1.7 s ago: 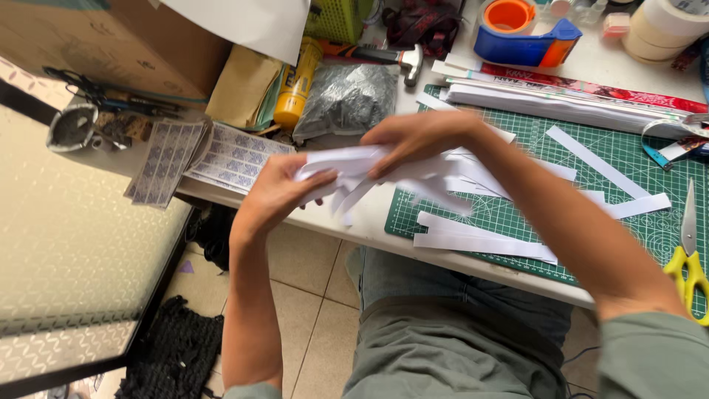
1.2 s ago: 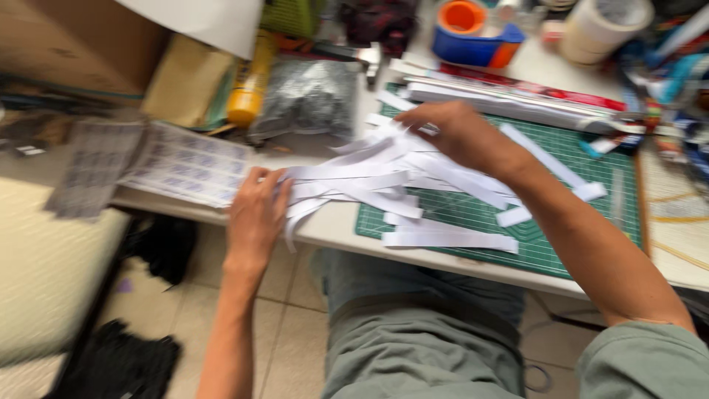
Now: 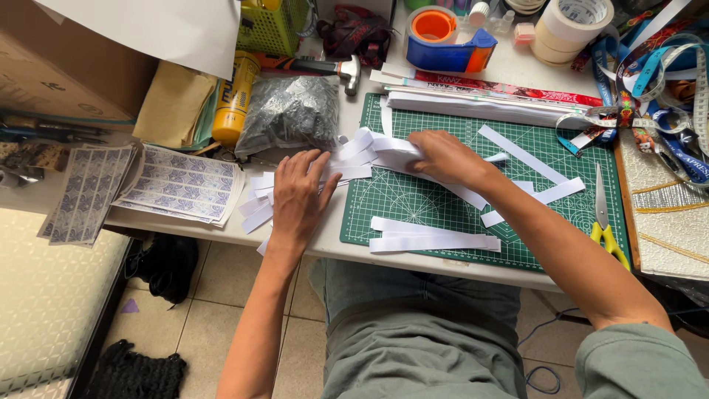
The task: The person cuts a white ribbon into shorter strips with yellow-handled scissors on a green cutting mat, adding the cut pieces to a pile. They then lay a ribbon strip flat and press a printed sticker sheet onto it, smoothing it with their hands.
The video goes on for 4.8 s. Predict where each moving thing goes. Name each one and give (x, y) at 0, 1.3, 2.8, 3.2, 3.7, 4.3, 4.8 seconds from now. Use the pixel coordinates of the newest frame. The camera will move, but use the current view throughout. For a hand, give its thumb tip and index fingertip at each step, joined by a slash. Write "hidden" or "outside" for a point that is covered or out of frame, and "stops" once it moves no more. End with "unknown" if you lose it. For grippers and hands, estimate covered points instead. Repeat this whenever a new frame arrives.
bundle of white ribbon strips: (404, 157) (436, 128) (438, 118) (433, 118) (418, 109) (426, 123) (415, 137)
left hand: (336, 175)/(324, 154) (420, 70)/(445, 76) (428, 97)/(467, 106) (429, 95)/(451, 92) (403, 69)/(421, 79) (421, 80)/(434, 86) (369, 67)/(400, 82)
right hand: (407, 170)/(415, 155) (426, 126)/(421, 124) (468, 84)/(456, 98) (446, 122)/(447, 141) (448, 121)/(450, 107) (437, 137)/(424, 155) (434, 146)/(418, 170)

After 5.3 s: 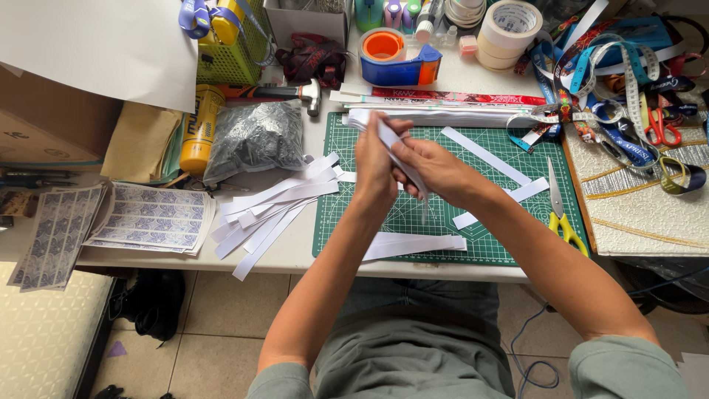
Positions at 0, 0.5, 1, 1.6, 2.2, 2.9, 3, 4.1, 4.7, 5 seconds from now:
bundle of white ribbon strips: (393, 144) (372, 144) (361, 147) (378, 146) (379, 144) (379, 146) (379, 145) (237, 135) (155, 198) (234, 159)
left hand: (367, 112)/(387, 115) (314, 89)/(341, 96) (295, 91)/(321, 97) (335, 91)/(358, 102) (325, 92)/(347, 100) (313, 79)/(330, 85) (316, 75)/(332, 82) (135, 37)/(165, 74) (16, 91)/(53, 108) (240, 130)/(257, 150)
right hand: (396, 145)/(392, 166) (398, 166)/(397, 188) (403, 174)/(398, 196) (410, 142)/(390, 174) (403, 159)/(393, 183) (441, 190)/(424, 203) (436, 188)/(418, 201) (408, 158)/(406, 166) (295, 184)/(289, 175) (287, 111)/(283, 114)

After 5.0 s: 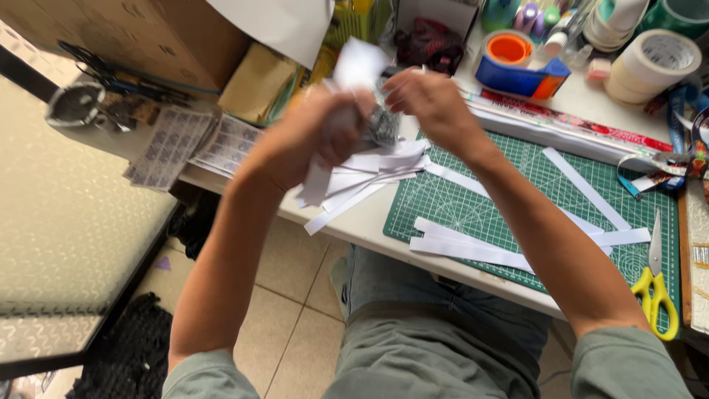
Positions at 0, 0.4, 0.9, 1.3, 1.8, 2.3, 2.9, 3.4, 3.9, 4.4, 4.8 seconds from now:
bundle of white ribbon strips: (338, 116) (394, 177) (422, 169) (428, 173) (442, 162) (442, 136) (438, 140) (445, 144) (447, 135) (445, 135) (455, 133)
left hand: (352, 92)/(361, 114) (418, 180)/(401, 200) (429, 167)/(427, 199) (439, 153)/(434, 186) (459, 131)/(473, 160) (442, 100)/(467, 112) (419, 97)/(457, 148) (432, 105)/(458, 152) (428, 107)/(451, 157) (429, 102)/(451, 152) (435, 117)/(457, 165)
right hand: (391, 89)/(384, 91) (423, 139)/(410, 155) (466, 150)/(456, 134) (459, 129)/(449, 128) (468, 80)/(474, 68) (443, 123)/(439, 109) (472, 107)/(479, 76) (449, 138)/(452, 108) (462, 134)/(465, 113) (456, 137)/(456, 129) (474, 110)/(455, 136)

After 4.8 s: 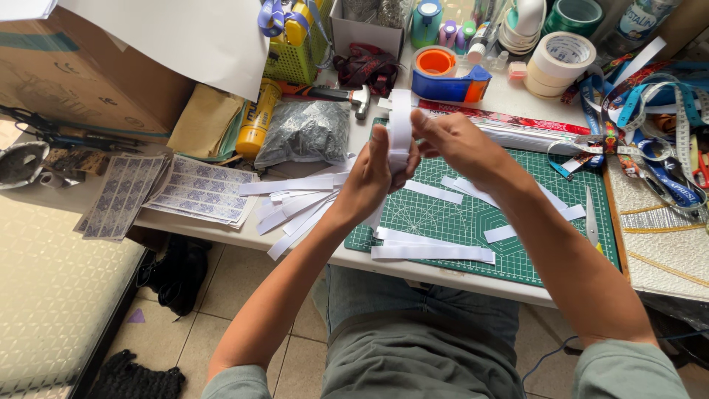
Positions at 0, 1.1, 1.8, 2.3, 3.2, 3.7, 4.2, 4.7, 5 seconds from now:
bundle of white ribbon strips: (399, 142) (378, 145) (364, 143) (338, 134) (371, 131) (375, 147) (373, 140) (319, 158) (287, 183)
left hand: (375, 130)/(406, 170) (339, 102)/(384, 109) (337, 98)/(342, 71) (262, 46)/(283, 27) (321, 89)/(362, 97) (339, 85)/(376, 108) (338, 73)/(366, 95) (235, 95)/(268, 112) (186, 167)/(225, 158)
right hand: (412, 118)/(401, 145) (386, 156)/(386, 164) (388, 163)/(378, 165) (391, 180)/(383, 190) (375, 140)/(372, 137) (369, 140)/(381, 161) (373, 147)/(374, 159) (349, 176)/(344, 184) (324, 181)/(329, 175)

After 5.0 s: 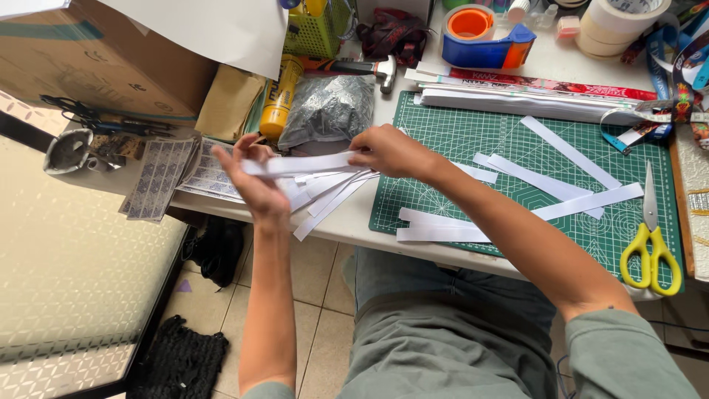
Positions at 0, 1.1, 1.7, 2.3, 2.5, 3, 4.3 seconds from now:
small stack of white ribbon strips: (443, 229) (443, 229) (443, 229) (443, 229) (443, 229) (443, 229) (462, 228)
white ribbon strip: (578, 205) (556, 205) hidden hidden hidden hidden hidden
white ribbon strip: (465, 171) (465, 171) (453, 166) (327, 160) (323, 153) stops
pair of white ribbon strips: (541, 182) (541, 182) (516, 173) (524, 179) (483, 164) (344, 161) hidden
left hand: (212, 150)/(249, 140) (412, 180)/(416, 163) (447, 166)/(451, 163) (334, 175)/(325, 145) (341, 162)/(331, 133) (331, 172)/(329, 164) (451, 230)/(455, 205)
right hand: (347, 160)/(353, 154) (566, 216)/(566, 204) (533, 193)/(546, 178) (533, 187)/(538, 168) (511, 184)/(512, 175) (381, 163)/(379, 160) (470, 223)/(473, 215)

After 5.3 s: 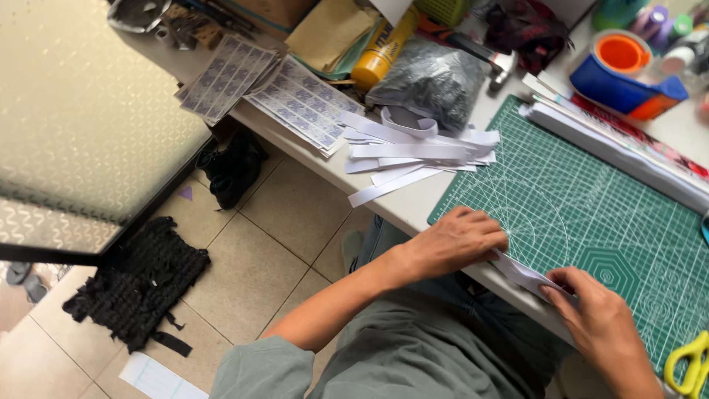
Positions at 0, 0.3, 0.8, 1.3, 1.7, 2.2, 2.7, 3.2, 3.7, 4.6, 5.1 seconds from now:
small stack of white ribbon strips: (521, 274) (489, 171) (396, 160) (398, 157) hidden hidden hidden hidden hidden hidden hidden
printed sticker sheet: (305, 102) (305, 102) (305, 102) (295, 86) (429, 67) (563, 224) (575, 226) (545, 237) (525, 238) (541, 229) (462, 225)
left hand: (498, 257)/(501, 245) (451, 158)/(465, 144) (317, 162)/(325, 137) (287, 97)/(293, 92) (375, 122)/(380, 112) (529, 303)/(546, 274) (486, 245)/(496, 214) (474, 259)/(487, 225) (431, 271)/(445, 235) (406, 251)/(420, 198) (403, 219)/(412, 177)
right hand: (544, 287)/(551, 276) (524, 195)/(523, 179) (375, 169)/(375, 156) (390, 190)/(388, 177) (504, 249)/(510, 233) (536, 289)/(549, 257) (545, 292)/(551, 268) (534, 311)/(548, 286) (507, 302)/(548, 277) (513, 287)/(567, 272) (538, 290)/(587, 278)

